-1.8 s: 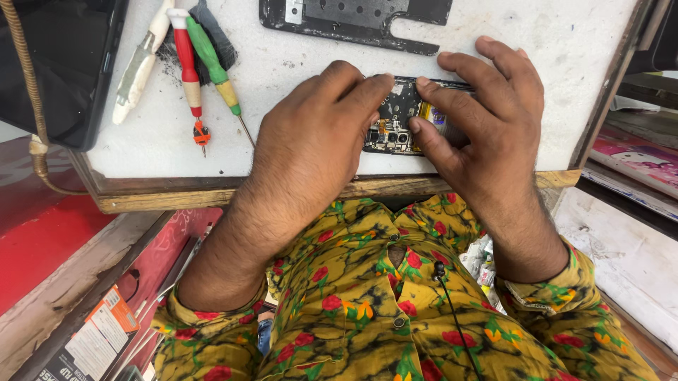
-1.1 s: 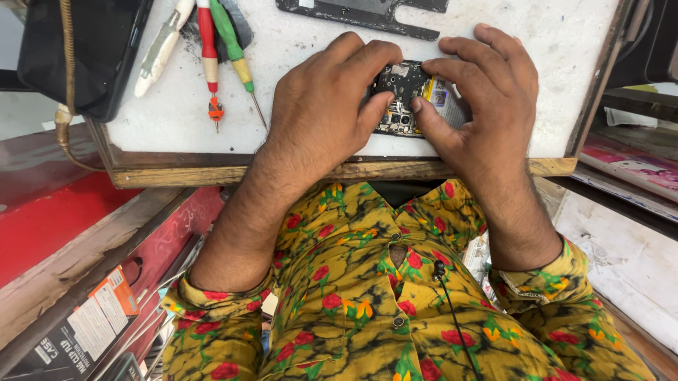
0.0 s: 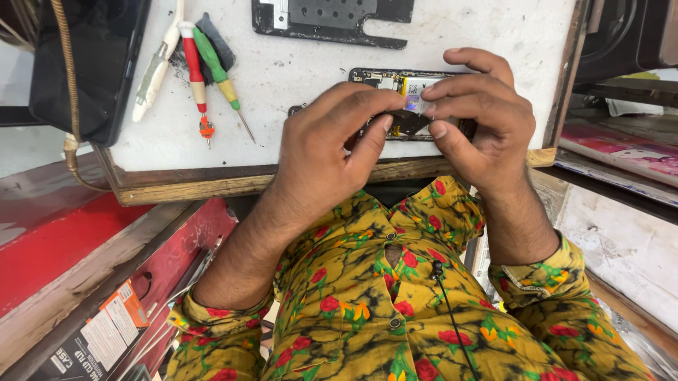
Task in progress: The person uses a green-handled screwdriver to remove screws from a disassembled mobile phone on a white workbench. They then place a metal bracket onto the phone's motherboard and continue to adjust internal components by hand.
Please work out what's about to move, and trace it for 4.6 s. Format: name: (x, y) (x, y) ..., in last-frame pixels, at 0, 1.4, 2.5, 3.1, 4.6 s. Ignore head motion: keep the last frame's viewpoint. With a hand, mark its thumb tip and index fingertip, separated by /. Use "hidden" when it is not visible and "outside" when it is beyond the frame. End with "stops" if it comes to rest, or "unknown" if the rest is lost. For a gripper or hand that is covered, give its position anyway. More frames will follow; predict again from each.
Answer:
green-handled screwdriver: (222, 80) (221, 60) (367, 98) hidden hidden
small black motherboard cover: (394, 121) (285, 87) stops
left hand: (385, 121)/(394, 98) (232, 84)/(188, 24) (382, 105)/(353, 92) (396, 118)/(413, 90) (382, 121)/(377, 103)
right hand: (428, 122)/(434, 108) (417, 98)/(409, 92) (408, 113)/(400, 99) (409, 113)/(410, 98) (408, 107)/(404, 96)

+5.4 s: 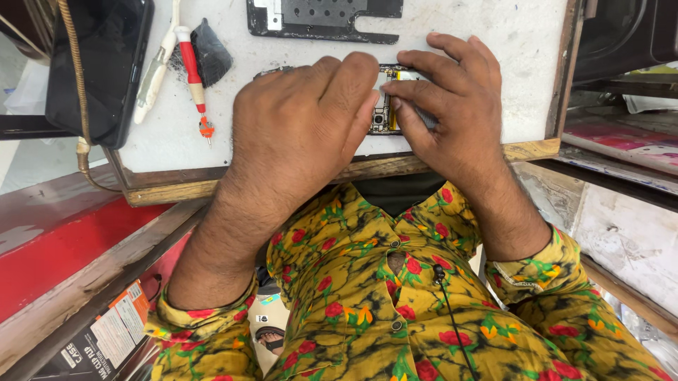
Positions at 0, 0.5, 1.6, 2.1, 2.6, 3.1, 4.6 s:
left hand: (377, 98)/(363, 76) (370, 102)/(362, 78) (386, 104)/(383, 71) (383, 108)/(390, 75) (371, 108)/(386, 68) (383, 112)/(396, 78) (374, 111)/(367, 85)

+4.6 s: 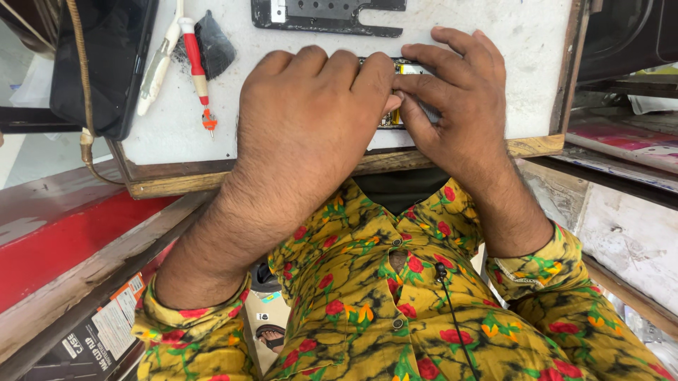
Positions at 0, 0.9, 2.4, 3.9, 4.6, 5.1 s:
green-handled screwdriver: hidden (293, 73) (281, 69) (354, 88) hidden hidden
left hand: (380, 105)/(374, 77) (325, 66)/(278, 27) (301, 76)/(254, 24) (379, 93)/(347, 58) (377, 99)/(375, 73) (376, 109)/(403, 75)
right hand: (410, 102)/(400, 87) (396, 111)/(389, 96) (380, 104)/(374, 89) (400, 102)/(384, 85) (400, 97)/(390, 85) (392, 101)/(389, 77)

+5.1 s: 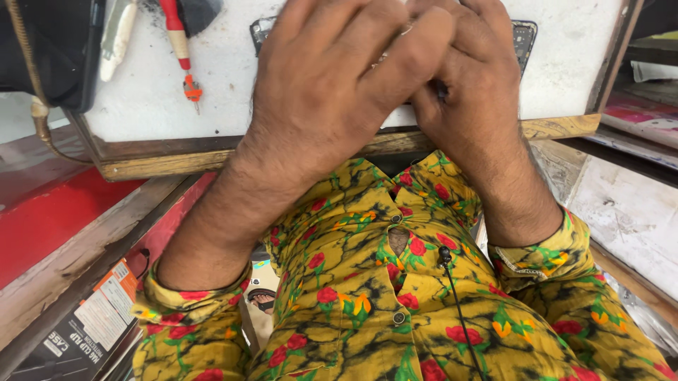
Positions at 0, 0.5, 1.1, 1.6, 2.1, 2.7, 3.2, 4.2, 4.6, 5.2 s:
green-handled screwdriver: hidden hidden (387, 67) hidden hidden hidden hidden (274, 39) (254, 37) (313, 119)
small silver metal bracket: hidden hidden hidden hidden hidden hidden hidden hidden (392, 49) (382, 117)
left hand: (390, 78)/(433, 32) (390, 71)/(433, 32) (392, 74)/(389, 18) (395, 74)/(430, 39) (404, 80)/(400, 38) (404, 87)/(442, 47) (394, 64)/(386, 12) (306, 34)/outside (291, 31)/outside (349, 125)/(275, 93)
right hand: (405, 65)/(405, 33) (404, 64)/(403, 37) (414, 63)/(398, 43) (409, 65)/(403, 40) (417, 67)/(402, 43) (409, 65)/(404, 32) (412, 60)/(396, 40) (389, 75)/(391, 65) (404, 36)/(427, 38) (361, 96)/(391, 80)

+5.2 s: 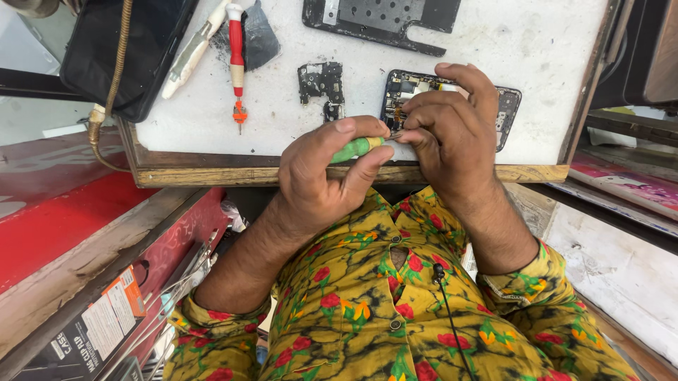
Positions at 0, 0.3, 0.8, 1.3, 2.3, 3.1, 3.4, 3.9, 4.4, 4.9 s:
green-handled screwdriver: (366, 145) (370, 143) (375, 145) (375, 144) (348, 76) (353, 66) (353, 66) (386, 86) (423, 109) hidden
small silver metal bracket: (403, 151) (405, 153) (406, 152) (406, 151) (422, 91) stops
left hand: (387, 153)/(350, 122) (394, 147)/(358, 119) (400, 149)/(365, 126) (403, 149)/(363, 126) (388, 79)/(333, 39) (397, 64)/(338, 25) (396, 67)/(338, 28) (427, 114)/(446, 82) (419, 129)/(464, 108) (418, 125)/(457, 96)
right hand: (389, 133)/(415, 123) (387, 138)/(414, 126) (388, 135)/(412, 125) (388, 133)/(413, 124) (413, 126)/(412, 108) (418, 126)/(414, 108) (418, 126)/(415, 108) (420, 127)/(424, 112) (424, 129)/(423, 108) (418, 124)/(426, 114)

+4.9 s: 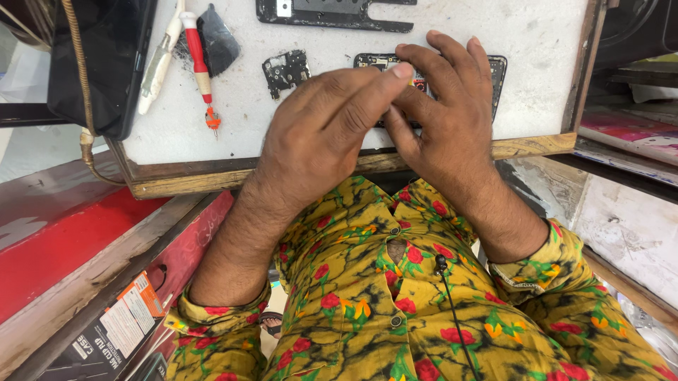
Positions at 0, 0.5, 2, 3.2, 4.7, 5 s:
left hand: (372, 111)/(393, 76) (361, 102)/(387, 72) (368, 100)/(363, 65) (380, 118)/(409, 86) (365, 108)/(389, 72) (369, 113)/(399, 73)

